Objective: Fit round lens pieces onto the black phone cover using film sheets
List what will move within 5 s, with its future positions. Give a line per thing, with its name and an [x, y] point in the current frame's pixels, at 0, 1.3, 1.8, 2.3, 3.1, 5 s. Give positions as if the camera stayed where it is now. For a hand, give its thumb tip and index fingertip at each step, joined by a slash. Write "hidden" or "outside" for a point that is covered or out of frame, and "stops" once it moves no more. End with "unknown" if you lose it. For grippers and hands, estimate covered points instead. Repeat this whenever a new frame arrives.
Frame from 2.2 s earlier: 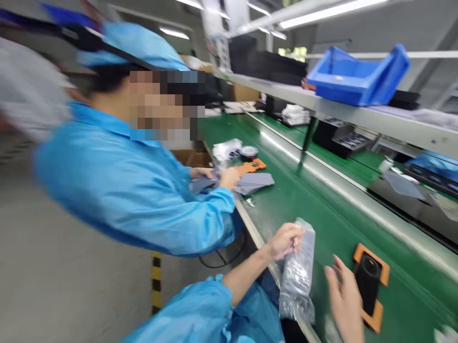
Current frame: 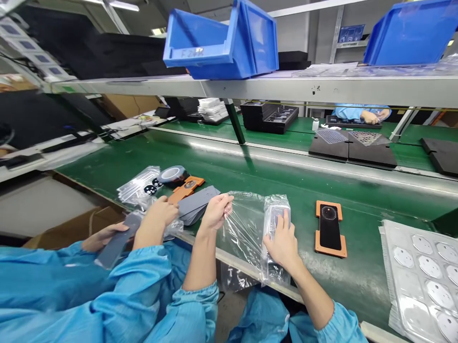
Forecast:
clear plastic wrap: [250, 236] [246, 207] [252, 157] [252, 169] [241, 178] [250, 201]
thick stack of grey-white film sheets: [276, 227] [281, 235] [271, 217] [271, 220] [271, 224] [277, 224]
left hand: [237, 196]/[225, 204] [228, 151]/[209, 175] [235, 69]/[207, 103] [233, 90]/[209, 119] [217, 81]/[191, 109] [263, 208]/[262, 205]
right hand: [270, 238]/[278, 217] [290, 222]/[291, 216] [286, 212]/[284, 210] unknown

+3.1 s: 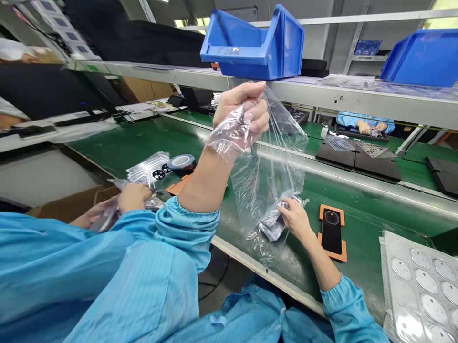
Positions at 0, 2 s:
clear plastic wrap: [266, 171] [258, 197]
left hand: [260, 82]/[238, 105] [270, 205]/[269, 202]
right hand: [284, 210]/[279, 212] [299, 224]/[296, 217]

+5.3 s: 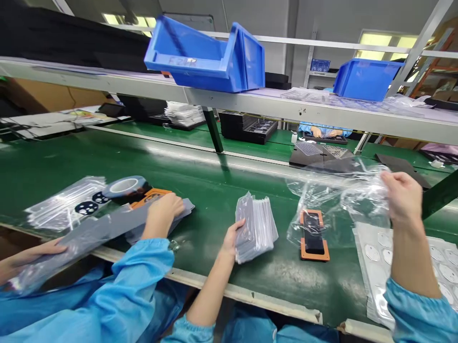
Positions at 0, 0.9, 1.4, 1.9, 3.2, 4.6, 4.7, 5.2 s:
clear plastic wrap: [343, 195] [391, 292] [317, 258] outside hidden hidden hidden hidden
thick stack of grey-white film sheets: [255, 228] [267, 223] [313, 229] [313, 229] [313, 229] [253, 228] [249, 233] [254, 241]
left hand: [258, 220]/[262, 220] [270, 213]/[259, 203] [328, 270]/[321, 247] outside [273, 241]/[271, 238] [259, 232]/[254, 217] [262, 243]/[259, 218] [263, 272]/[253, 223]
right hand: [380, 171]/[385, 179] outside [318, 300]/[325, 284] outside outside [253, 222]/[264, 205] [255, 232]/[266, 205] [254, 268]/[268, 227]

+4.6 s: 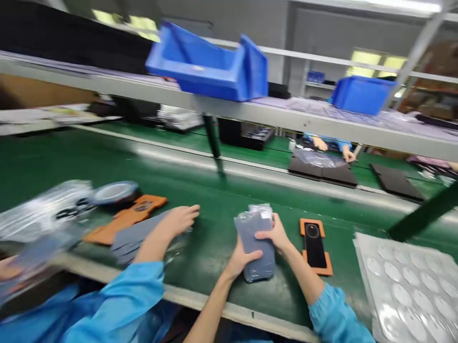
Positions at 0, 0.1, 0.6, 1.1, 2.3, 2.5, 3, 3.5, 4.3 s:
thick stack of grey-white film sheets: [256, 244] [252, 250] [257, 258] [260, 253] [272, 241] [265, 246] [258, 248] [255, 241] [262, 231]
left hand: [259, 246]/[252, 229] [263, 259]/[259, 231] [265, 293]/[252, 236] [267, 279]/[259, 245] [253, 256]/[261, 231] [253, 268]/[251, 233] [256, 265]/[241, 240] [253, 251]/[248, 227] [259, 219]/[252, 205]
right hand: [254, 235]/[264, 216] [257, 248]/[267, 216] [254, 288]/[267, 239] unknown

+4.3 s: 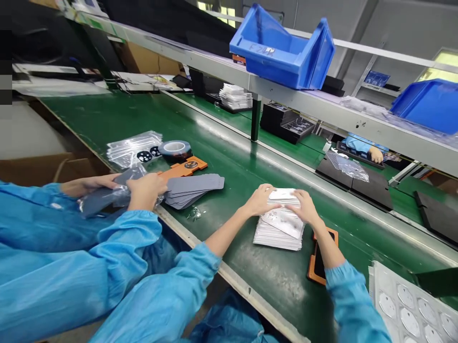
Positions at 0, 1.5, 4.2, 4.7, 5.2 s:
left hand: [279, 209]/[276, 194] [280, 254]/[277, 220] unknown
right hand: [285, 209]/[288, 199] [275, 199]/[280, 202] unknown

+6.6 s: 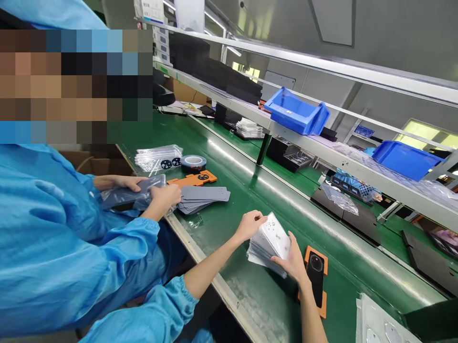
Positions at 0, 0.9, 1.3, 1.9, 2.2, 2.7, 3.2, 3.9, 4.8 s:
thin bunch of grey-white film sheets: [276, 236] [313, 247] [314, 250] [303, 241] [291, 233] [284, 231] [284, 266] [286, 271] [296, 263]
left hand: [267, 217]/[262, 224] [327, 237]/[311, 241] [329, 242]/[314, 246] [306, 243]/[301, 235] [285, 229]/[282, 224] [276, 233]/[270, 219] [283, 288]/[278, 260] [290, 292]/[280, 252] [292, 293]/[281, 252]
right hand: [273, 258]/[288, 233] [296, 255]/[312, 247] [297, 257]/[314, 249] [301, 258]/[319, 242] [312, 253]/[307, 252] [306, 238]/[303, 247] [299, 263]/[295, 272] [300, 279]/[302, 292] [315, 262]/[316, 275]

